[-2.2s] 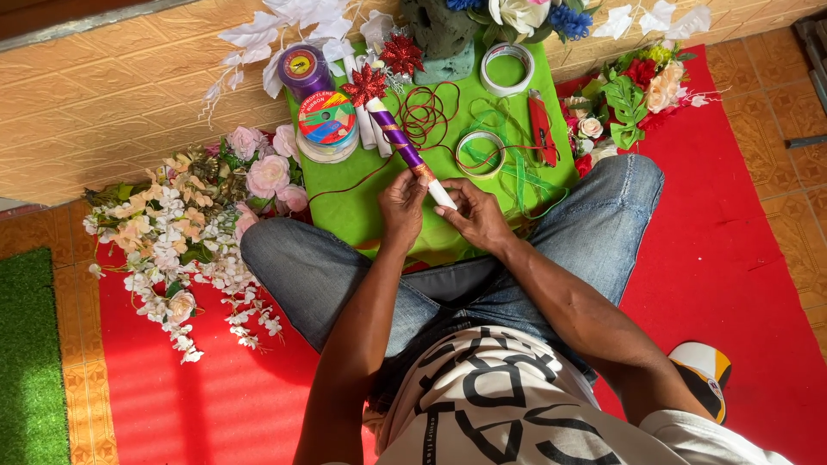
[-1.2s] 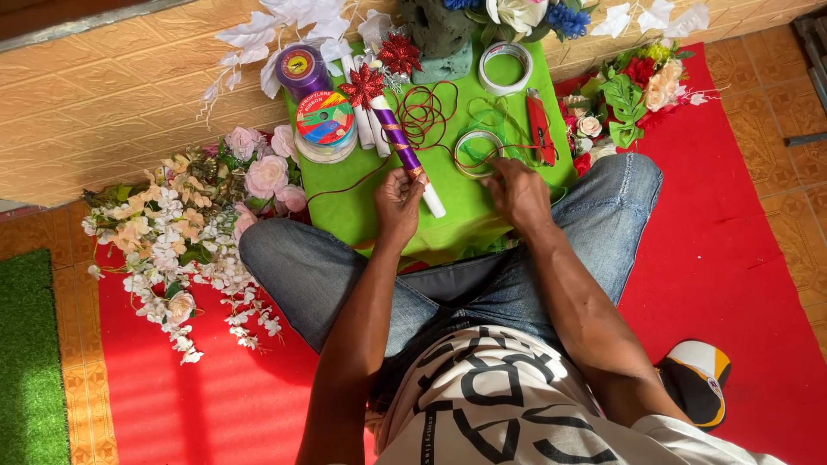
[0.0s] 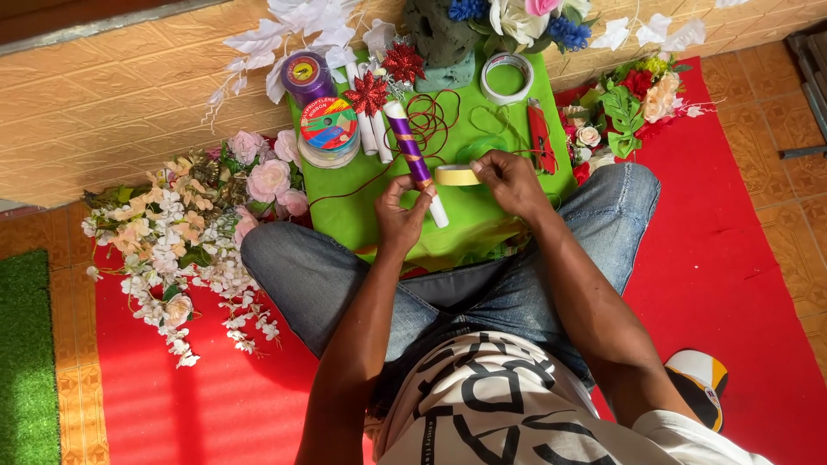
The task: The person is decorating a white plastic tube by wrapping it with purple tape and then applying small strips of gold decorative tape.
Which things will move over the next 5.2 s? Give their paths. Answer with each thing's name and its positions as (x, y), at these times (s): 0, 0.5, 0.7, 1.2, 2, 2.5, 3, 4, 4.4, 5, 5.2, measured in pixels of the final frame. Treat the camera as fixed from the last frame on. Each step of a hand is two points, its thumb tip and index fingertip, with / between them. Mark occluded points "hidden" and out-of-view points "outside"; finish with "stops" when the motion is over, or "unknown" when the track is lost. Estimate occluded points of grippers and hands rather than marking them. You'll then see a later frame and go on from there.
white tube wrapped in purple and gold: (416, 164) (440, 173) (439, 172) (440, 175) (440, 175) (441, 174) (423, 167) (422, 169) (420, 171) stops
left hand: (434, 190)/(424, 185) (450, 203)/(442, 192) (449, 200)/(440, 190) (450, 202)/(442, 193) (449, 202)/(441, 193) (452, 202)/(443, 193) (432, 186)/(434, 181) (434, 185)/(437, 176) (429, 189)/(432, 181) (425, 194)/(422, 187) (424, 194)/(421, 186)
right hand: (477, 166)/(477, 175) (463, 162)/(459, 173) (469, 164)/(463, 164) (458, 180)/(457, 167) (460, 173)/(463, 180) (466, 176)/(468, 182) (485, 163)/(484, 167) (465, 190)/(462, 186) (434, 224)/(439, 205) (431, 222)/(437, 200) (429, 221)/(435, 199)

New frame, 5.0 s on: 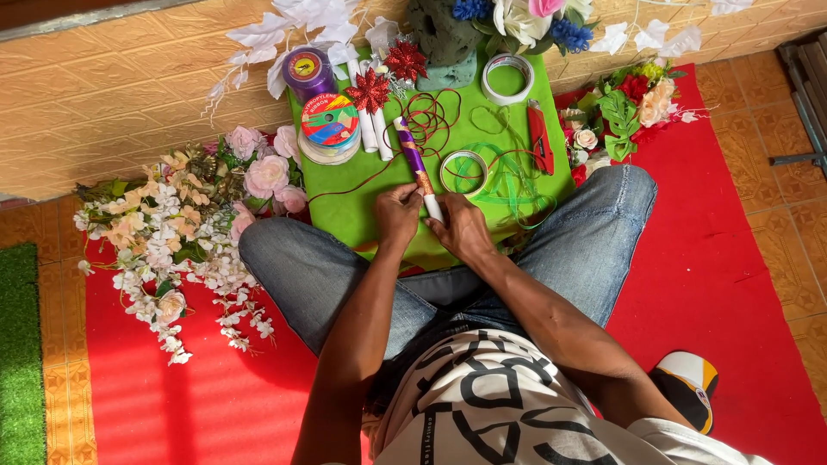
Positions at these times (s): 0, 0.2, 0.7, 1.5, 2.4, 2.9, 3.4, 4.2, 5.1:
yellow tape roll: (464, 173) (464, 173) (464, 173) (464, 173) (452, 170) (445, 171) (450, 180) (455, 197) (454, 198)
left hand: (424, 192)/(421, 185) (423, 192)/(420, 184) (430, 193)/(419, 188) (418, 190)/(412, 189) (461, 187)/(454, 174) (460, 182)/(458, 168) (459, 194)/(459, 174) (459, 204)/(466, 186) (460, 201)/(466, 190)
right hand: (430, 220)/(436, 199) (428, 219)/(434, 198) (424, 221)/(434, 197) (464, 206)/(464, 190) (459, 202)/(462, 201) (460, 214)/(458, 220) (476, 177)/(470, 177) (479, 179)/(475, 186) (472, 191)/(471, 193)

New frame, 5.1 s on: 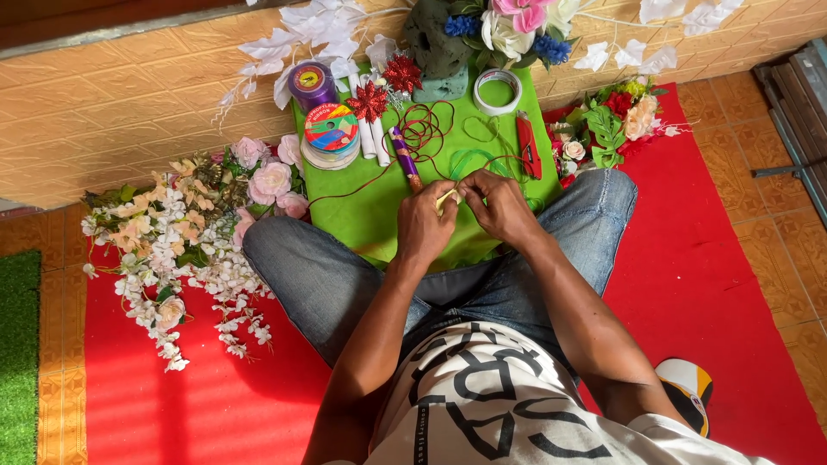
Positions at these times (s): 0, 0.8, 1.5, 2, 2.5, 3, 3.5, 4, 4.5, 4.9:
yellow tape roll: (447, 198) (450, 198) (450, 199) (447, 202) (435, 190) (429, 183) (426, 182) (451, 198) (452, 195) (452, 205)

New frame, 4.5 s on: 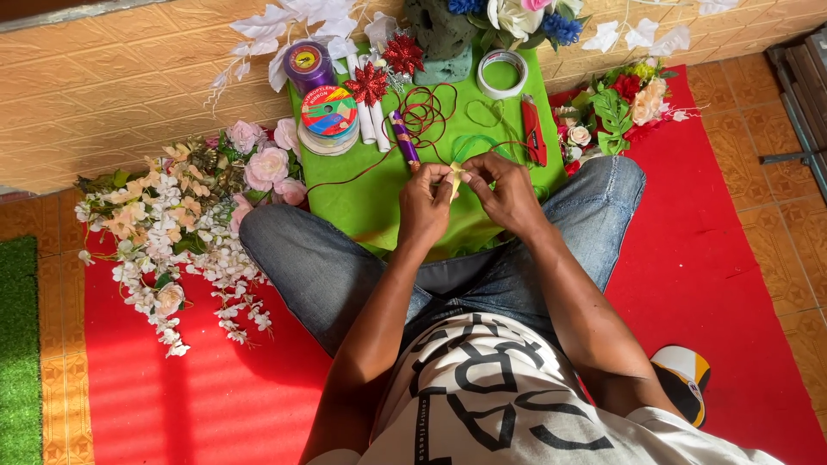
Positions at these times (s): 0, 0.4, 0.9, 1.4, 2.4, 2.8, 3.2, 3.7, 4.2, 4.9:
yellow tape roll: (455, 182) (454, 192) (457, 193) (455, 173) (470, 170) (461, 181) (462, 172) (458, 179) hidden hidden
right hand: (464, 173)/(463, 169) (462, 179)/(459, 180) (463, 174)/(475, 147) (452, 184)/(455, 171) (462, 184)/(460, 177) (458, 182)/(452, 175) (458, 181)/(455, 173) (458, 184)/(455, 176) stops

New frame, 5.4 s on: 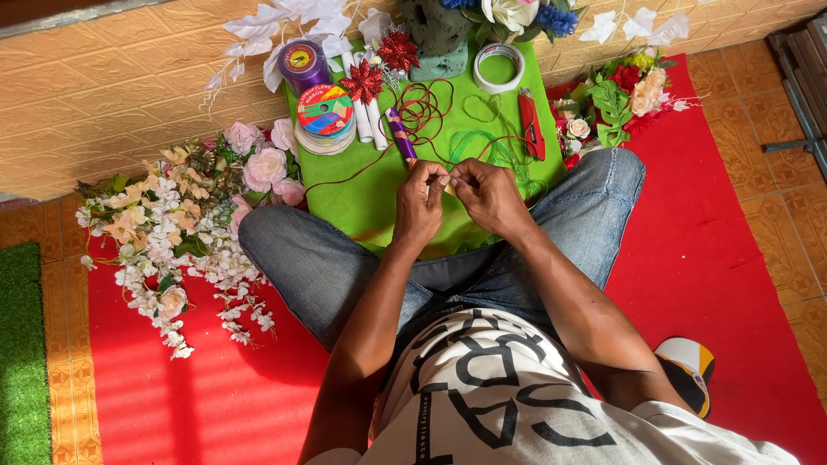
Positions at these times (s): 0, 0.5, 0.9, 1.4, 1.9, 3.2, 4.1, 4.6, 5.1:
yellow tape roll: hidden (457, 193) (463, 196) (466, 203) (467, 198) (486, 152) stops
left hand: (444, 174)/(446, 178) (443, 172)/(444, 178) (448, 177)/(450, 179) (444, 176)/(444, 179) (451, 182)/(449, 184) (415, 175)/(415, 166) (415, 177)/(429, 169) (433, 186)/(443, 175) (443, 196)/(450, 180)
right hand: (456, 185)/(449, 181) (461, 183)/(451, 178) (462, 189)/(456, 183) (459, 190)/(452, 182) (464, 183)/(457, 176) (471, 170)/(471, 150) (466, 173)/(468, 168) (453, 181)/(453, 182) (449, 178)/(451, 182)

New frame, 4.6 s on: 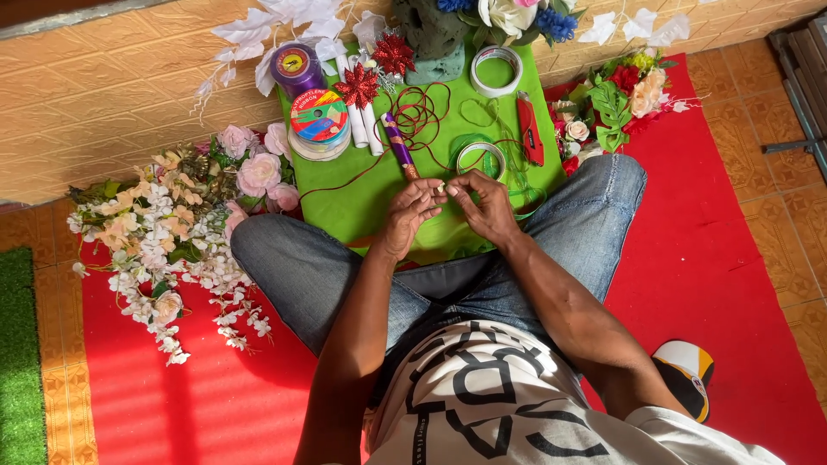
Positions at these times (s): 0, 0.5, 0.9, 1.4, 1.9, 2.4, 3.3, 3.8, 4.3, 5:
white tube wrapped in purple and gold: (407, 163) (407, 163) (407, 163) (407, 163) (407, 163) (407, 163) (399, 158) (387, 159) (387, 161) (385, 169)
left hand: (429, 194)/(440, 181) (439, 204)/(447, 186) (442, 205)/(445, 185) (449, 210)/(449, 182) (453, 213)/(443, 172) (398, 185)/(395, 174) (411, 179)/(406, 169) stops
right hand: (450, 188)/(450, 189) (445, 185)/(447, 189) (451, 182)/(454, 190) (453, 181)/(457, 188) (455, 180)/(458, 188) (443, 194)/(450, 168) (429, 211)/(444, 164) stops

